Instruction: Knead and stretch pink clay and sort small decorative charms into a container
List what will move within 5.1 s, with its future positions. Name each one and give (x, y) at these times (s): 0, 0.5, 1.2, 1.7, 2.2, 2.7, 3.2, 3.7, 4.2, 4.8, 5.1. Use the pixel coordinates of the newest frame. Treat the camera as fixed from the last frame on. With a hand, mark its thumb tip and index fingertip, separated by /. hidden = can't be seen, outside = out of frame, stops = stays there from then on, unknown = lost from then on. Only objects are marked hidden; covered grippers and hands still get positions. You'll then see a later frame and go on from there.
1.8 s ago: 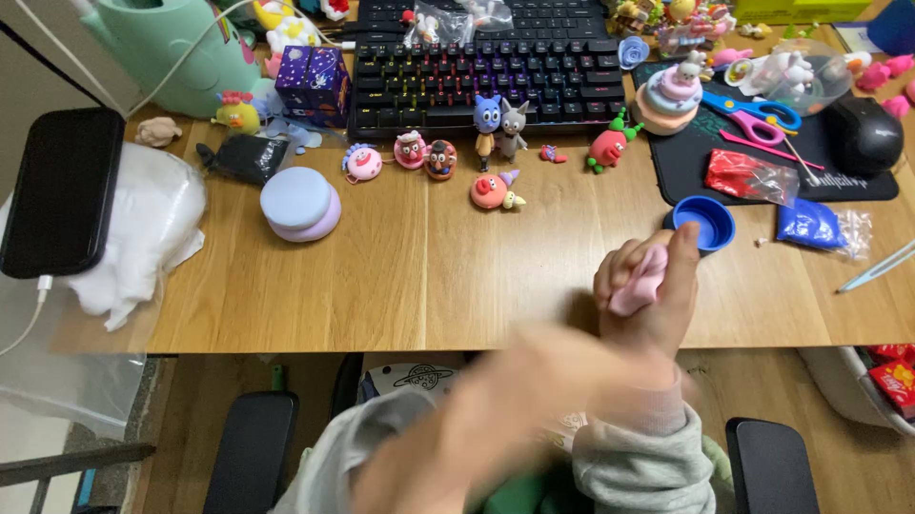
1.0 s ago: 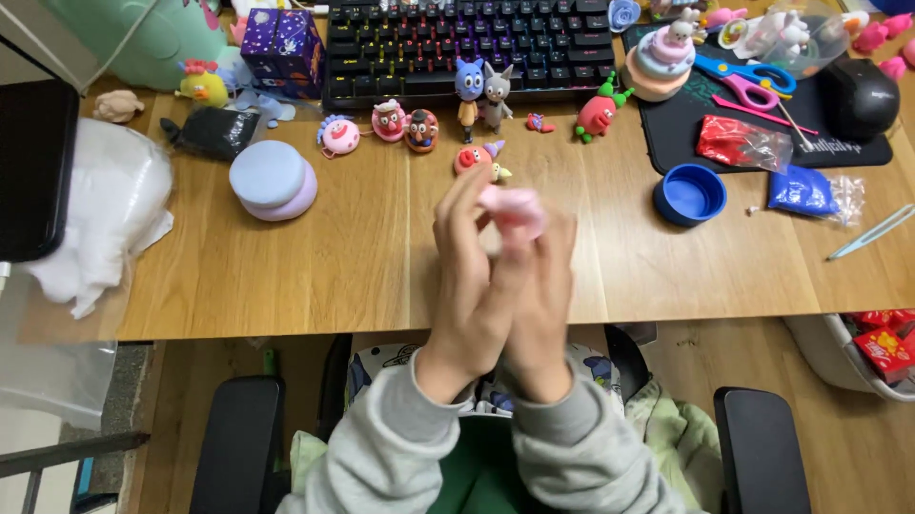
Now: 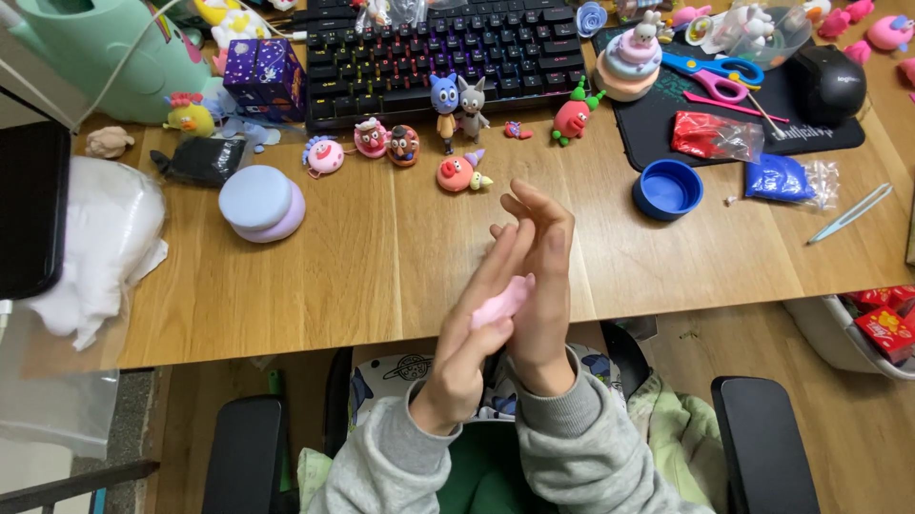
pink clay: (502, 301) (493, 295) (564, 258) (501, 265) (533, 299) (491, 266) (478, 285) (502, 301) (446, 355) (460, 376) (442, 282)
left hand: (462, 319)/(419, 237) (520, 333)/(439, 205) (531, 312)/(510, 245) (496, 285)/(501, 263) (492, 318)/(497, 328) (498, 304)/(470, 259) (487, 312)/(478, 294) (485, 314)/(494, 292) (360, 343)/(383, 343) (419, 332)/(426, 315) (460, 315)/(451, 272)
right hand: (550, 234)/(518, 193) (511, 274)/(466, 277) (598, 204)/(560, 273) (531, 222)/(529, 217) (684, 182)/(663, 199) (561, 210)/(507, 191) (492, 249)/(463, 254) (517, 231)/(537, 282) (560, 307)/(553, 355) (490, 305)/(479, 329) (462, 342)/(442, 315)

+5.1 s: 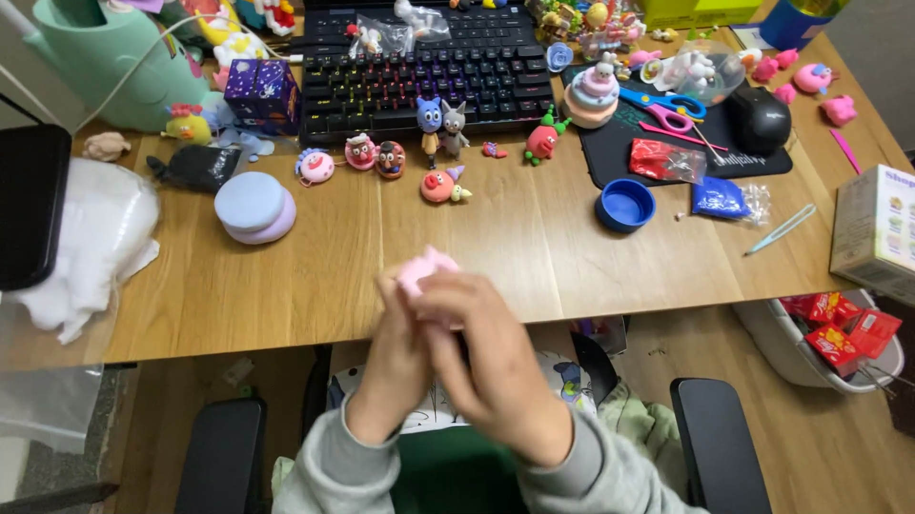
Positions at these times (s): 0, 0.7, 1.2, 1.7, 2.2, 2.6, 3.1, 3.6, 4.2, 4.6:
pink clay: (426, 271) (437, 303) (444, 325) (404, 270) (460, 295) (484, 273) (555, 233) (463, 265) (446, 288) (482, 292)
left hand: (441, 305)/(433, 268) (441, 291)/(438, 290) (418, 288)/(413, 276) (384, 220)/(384, 214) (457, 298)/(452, 276) (483, 365)/(464, 266) (446, 311)/(460, 262) (441, 292)/(422, 237) (428, 281)/(437, 284) (461, 245)/(460, 297)
right hand: (443, 319)/(426, 295) (451, 304)/(428, 279) (457, 299)/(442, 289) (417, 333)/(399, 326) (475, 261)/(460, 251) (461, 273)/(461, 237) (592, 180)/(556, 217) (514, 230)/(469, 256) (466, 269)/(432, 287) (524, 215)/(498, 277)

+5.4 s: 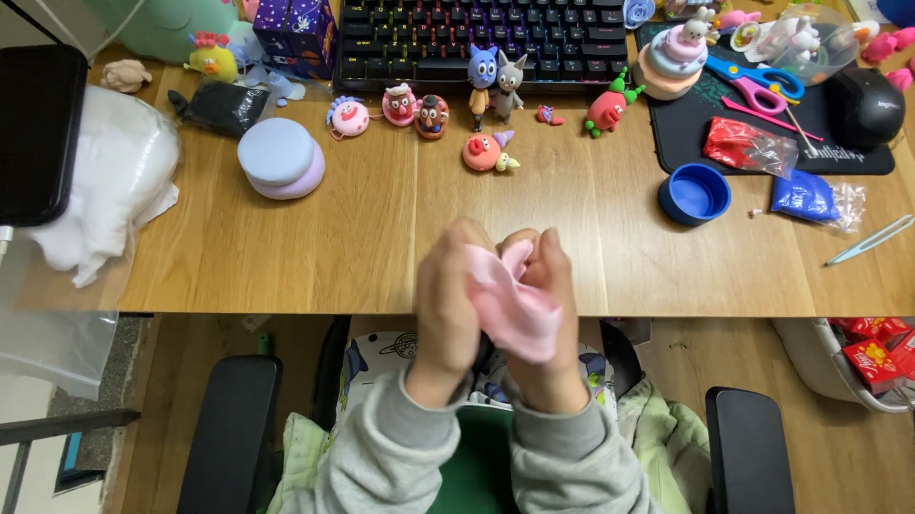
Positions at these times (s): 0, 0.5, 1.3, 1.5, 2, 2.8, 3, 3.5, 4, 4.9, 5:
pink clay: (510, 300) (501, 321) (515, 282) (493, 282) (520, 229) (519, 282) (519, 278) (511, 273) (457, 216) (525, 242) (521, 242)
left hand: (445, 226)/(479, 269) (478, 241)/(462, 200) (488, 229)/(484, 240) (457, 229)/(471, 238) (531, 227)/(505, 223) (448, 210)/(475, 259) (404, 197)/(443, 247) (396, 210)/(455, 224) (476, 218)/(463, 197) (511, 251)/(529, 218) (500, 256)/(520, 219)
right hand: (557, 228)/(514, 262) (529, 244)/(498, 239) (534, 226)/(506, 209) (523, 244)/(487, 244) (597, 203)/(546, 218) (610, 211)/(560, 243) (636, 203)/(591, 235) (609, 212)/(572, 235) (555, 225)/(513, 211) (551, 228)/(533, 210) (542, 236)/(536, 217)

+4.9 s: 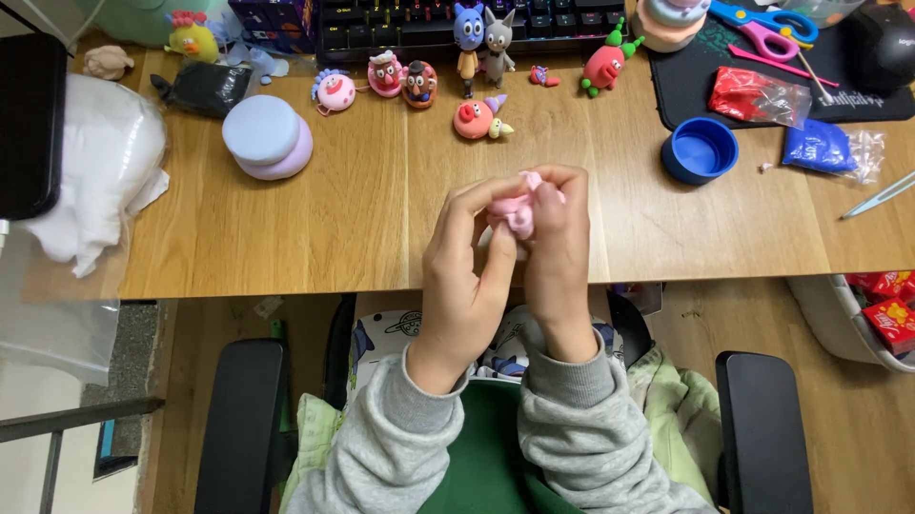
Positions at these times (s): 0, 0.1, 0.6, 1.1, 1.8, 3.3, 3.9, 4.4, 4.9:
pink clay: (518, 210) (514, 210) (509, 226) (504, 253) (527, 227) (540, 252) (518, 225) (520, 242) (548, 260)
left hand: (503, 219)/(519, 183) (492, 225)/(511, 185) (487, 208)/(492, 204) (451, 174)/(481, 248) (547, 226)/(526, 206) (526, 214)/(509, 165) (510, 179)/(495, 220) (392, 150)/(422, 225) (487, 170)/(510, 217)
right hand: (545, 193)/(527, 177) (536, 202)/(531, 184) (537, 193)/(512, 200) (606, 168)/(535, 235) (606, 169)/(553, 173) (618, 198)/(550, 236) (567, 175)/(528, 215) (686, 149)/(629, 210) (589, 175)/(541, 191)

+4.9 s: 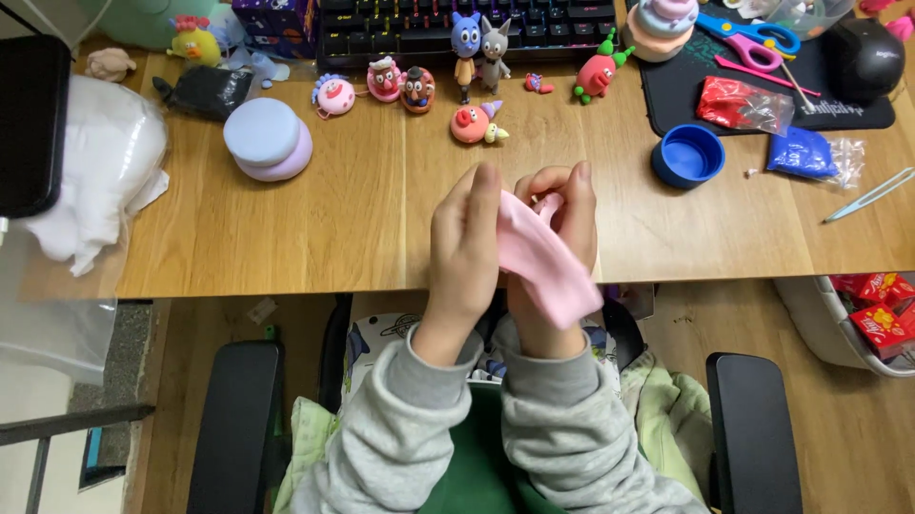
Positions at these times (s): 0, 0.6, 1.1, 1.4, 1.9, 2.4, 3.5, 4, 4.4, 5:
pink clay: (545, 257) (541, 237) (552, 165) (563, 14) (513, 23) outside outside outside outside outside
left hand: (487, 169)/(508, 216) (520, 197)/(507, 134) (551, 128)/(539, 89) (567, 14)/(561, 2) outside/(521, 29) outside (543, 18)/outside (521, 30)/outside (533, 42)/outside (546, 9)/outside
right hand: (584, 176)/(537, 192) (585, 140)/(538, 176) (610, 82)/(578, 83) outside (539, 14)/(537, 10) outside outside outside outside outside

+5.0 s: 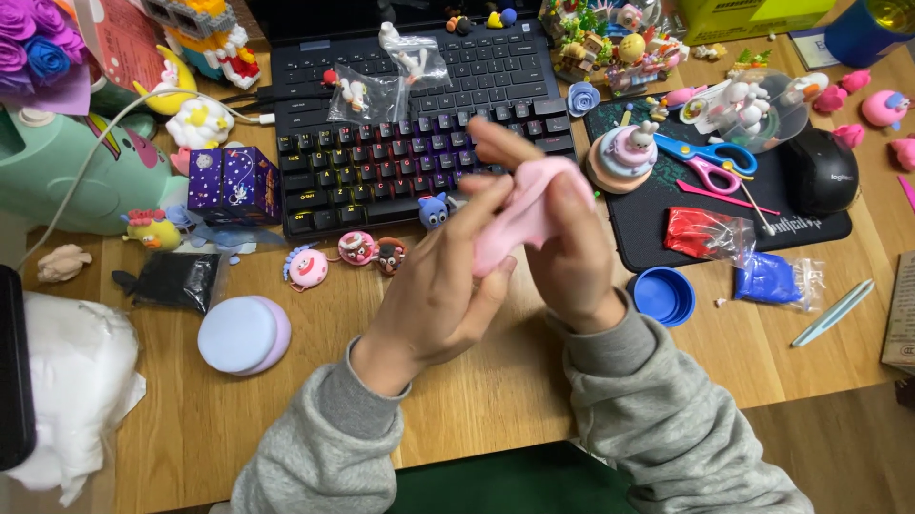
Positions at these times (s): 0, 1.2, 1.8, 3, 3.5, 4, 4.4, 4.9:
pink clay: (528, 208) (455, 212) (472, 221) (468, 218) (489, 267) (501, 227) (457, 159) (487, 168)
left hand: (507, 263)/(496, 188) (463, 233)/(451, 158) (479, 255)/(442, 154) (458, 240)/(454, 219) (468, 264)/(477, 277) (408, 240)/(428, 253) (424, 230)/(428, 150) (440, 211)/(452, 146)
right hand: (559, 178)/(486, 148) (517, 212)/(476, 148) (496, 224)/(493, 198) (472, 228)/(488, 199) (509, 212)/(529, 264) (647, 140)/(616, 203) (513, 211)/(493, 209) (479, 220)/(493, 189)

